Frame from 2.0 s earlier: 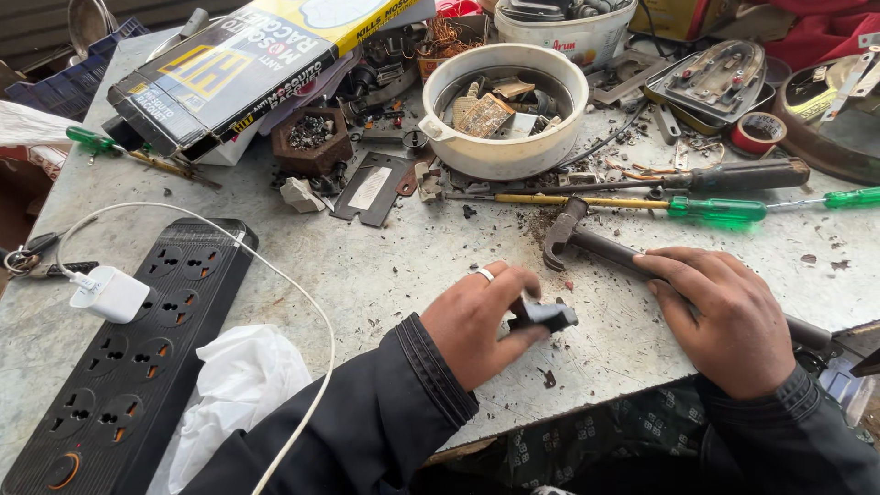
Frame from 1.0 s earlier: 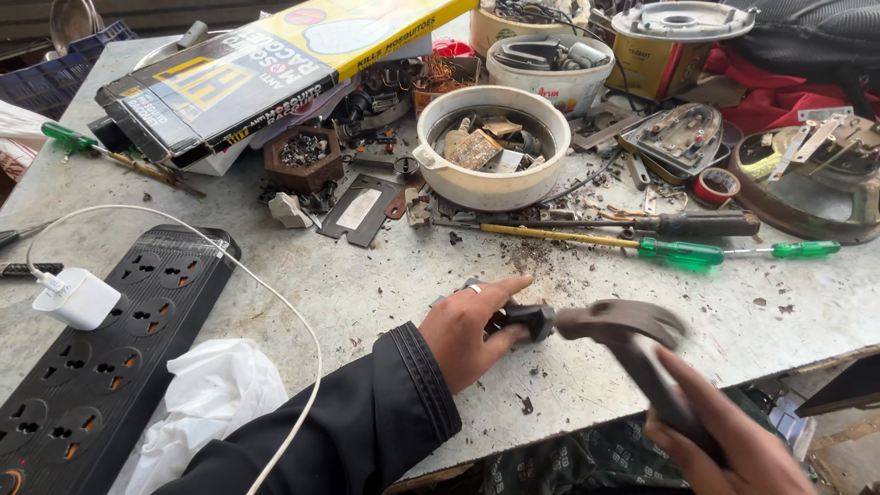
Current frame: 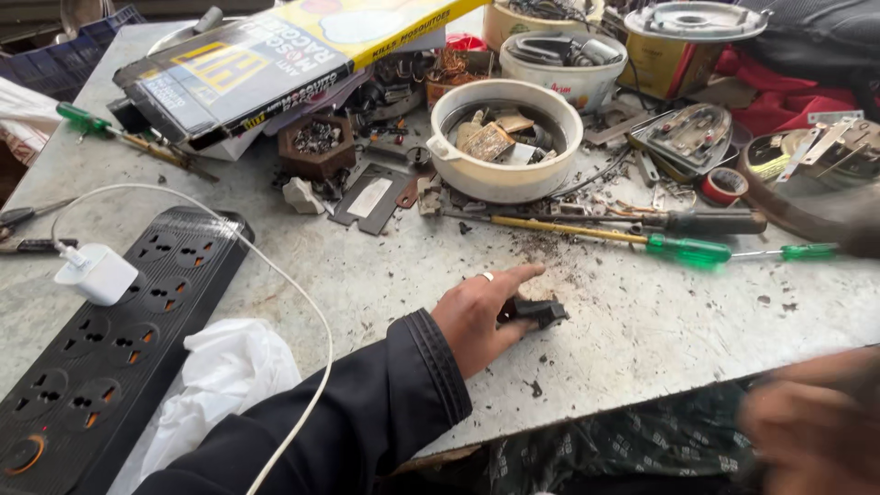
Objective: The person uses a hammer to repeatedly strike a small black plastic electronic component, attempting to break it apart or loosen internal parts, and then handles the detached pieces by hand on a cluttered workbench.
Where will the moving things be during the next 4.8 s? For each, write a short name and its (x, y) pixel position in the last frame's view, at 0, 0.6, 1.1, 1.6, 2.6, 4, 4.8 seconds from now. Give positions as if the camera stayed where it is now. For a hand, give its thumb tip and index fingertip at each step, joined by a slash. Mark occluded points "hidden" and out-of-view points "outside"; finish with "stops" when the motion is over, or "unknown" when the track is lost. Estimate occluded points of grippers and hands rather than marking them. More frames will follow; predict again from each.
claw hammer: (863, 234) (670, 368) (666, 382) (665, 387) (614, 387) (661, 360) (639, 387)
small black plastic electronic component: (538, 312) (533, 319) (532, 333) (539, 334) (547, 334) (524, 321) (523, 304)
left hand: (528, 328)/(538, 265) (522, 334)/(536, 270) (508, 349)/(526, 325) (534, 361)/(524, 317) (528, 360)/(528, 312) (527, 340)/(534, 318) (526, 326)/(521, 305)
right hand: (678, 387)/(699, 314) (670, 414)/(659, 340) (664, 421)/(675, 357) (659, 430)/(664, 359) (622, 425)/(623, 356) (641, 407)/(658, 333) (644, 437)/(635, 371)

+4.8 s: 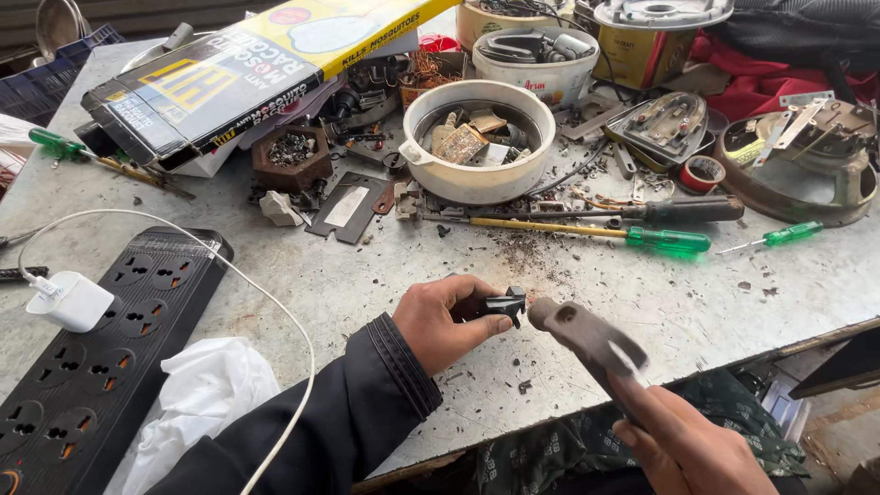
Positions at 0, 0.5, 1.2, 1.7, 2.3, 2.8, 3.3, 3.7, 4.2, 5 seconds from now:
claw hammer: (619, 382) (637, 371) (612, 379) (592, 340) (590, 350) (625, 370) (617, 368) (569, 354) (578, 336) (631, 360)
small black plastic electronic component: (500, 305) (494, 311) (496, 311) (487, 306) (484, 314) (495, 325) (506, 324) (498, 322) (510, 323) (494, 313)
left hand: (504, 327)/(498, 306) (506, 320)/(511, 269) (511, 339)/(514, 291) (504, 337)/(509, 292) (500, 335)/(492, 292) (497, 355)/(495, 316) (505, 351)/(498, 289) (500, 351)/(489, 277) (501, 348)/(491, 270) (485, 338)/(491, 304)
right hand: (626, 432)/(614, 367) (645, 418)/(642, 354) (627, 425)/(628, 364) (617, 391)/(601, 323) (609, 391)/(598, 322) (635, 423)/(631, 348) (629, 420)/(625, 348) (622, 418)/(579, 353) (620, 404)/(589, 336) (644, 406)/(641, 337)

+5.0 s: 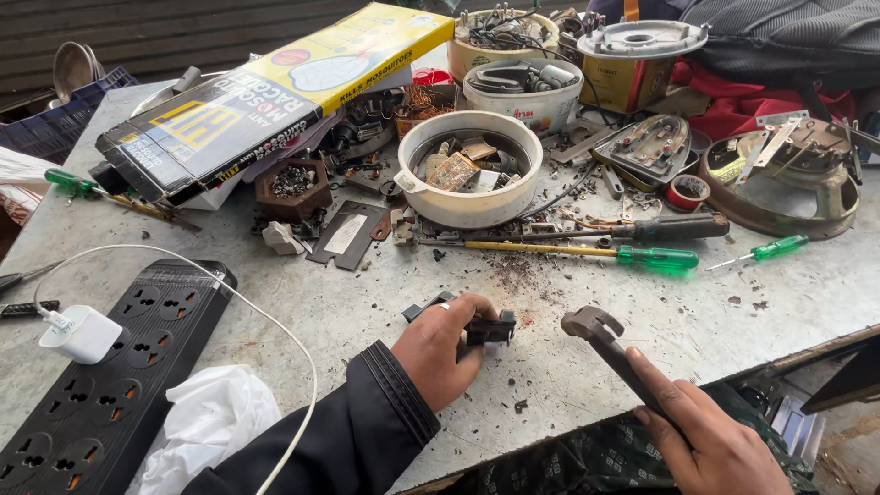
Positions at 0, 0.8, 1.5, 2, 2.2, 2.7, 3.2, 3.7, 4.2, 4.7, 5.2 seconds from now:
claw hammer: (627, 371) (625, 369) (639, 340) (685, 322) (723, 332) (592, 347) (602, 347) (615, 340) (637, 376) (625, 386) (613, 376)
small black plastic electronic component: (490, 329) (496, 330) (500, 328) (503, 328) (505, 323) (502, 325) (502, 327) (504, 321) (496, 329) (489, 320) (482, 309)
left hand: (482, 353)/(486, 320) (498, 351)/(498, 326) (499, 354)/(497, 330) (504, 353)/(502, 326) (504, 349)/(503, 322) (506, 351)/(503, 324) (504, 349)/(506, 326) (501, 345)/(503, 319) (477, 340)/(495, 319) (486, 332)/(487, 310) (482, 328)/(477, 307)
right hand: (642, 417)/(636, 348) (634, 420)/(634, 351) (652, 401)/(645, 330) (701, 404)/(707, 333) (680, 400)/(683, 343) (626, 404)/(620, 346) (643, 394)/(640, 320) (637, 407)/(624, 326) (646, 424)/(646, 360) (631, 437)/(631, 375) (618, 428)/(622, 368)

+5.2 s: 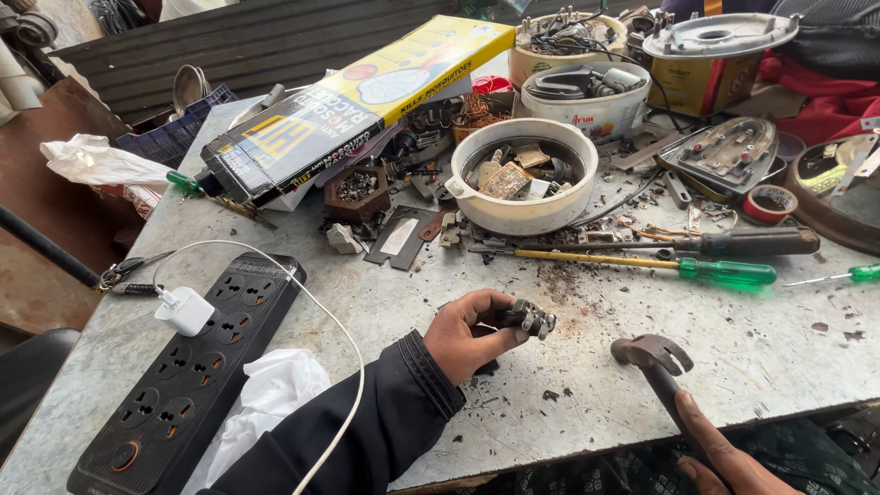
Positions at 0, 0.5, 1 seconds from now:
claw hammer: (674, 401) (676, 407) (663, 361)
left hand: (523, 337)/(520, 316) (534, 349)/(531, 323) (534, 358)/(531, 330)
right hand: (678, 458)/(684, 393) (692, 466)/(692, 400) (681, 391)/(653, 337)

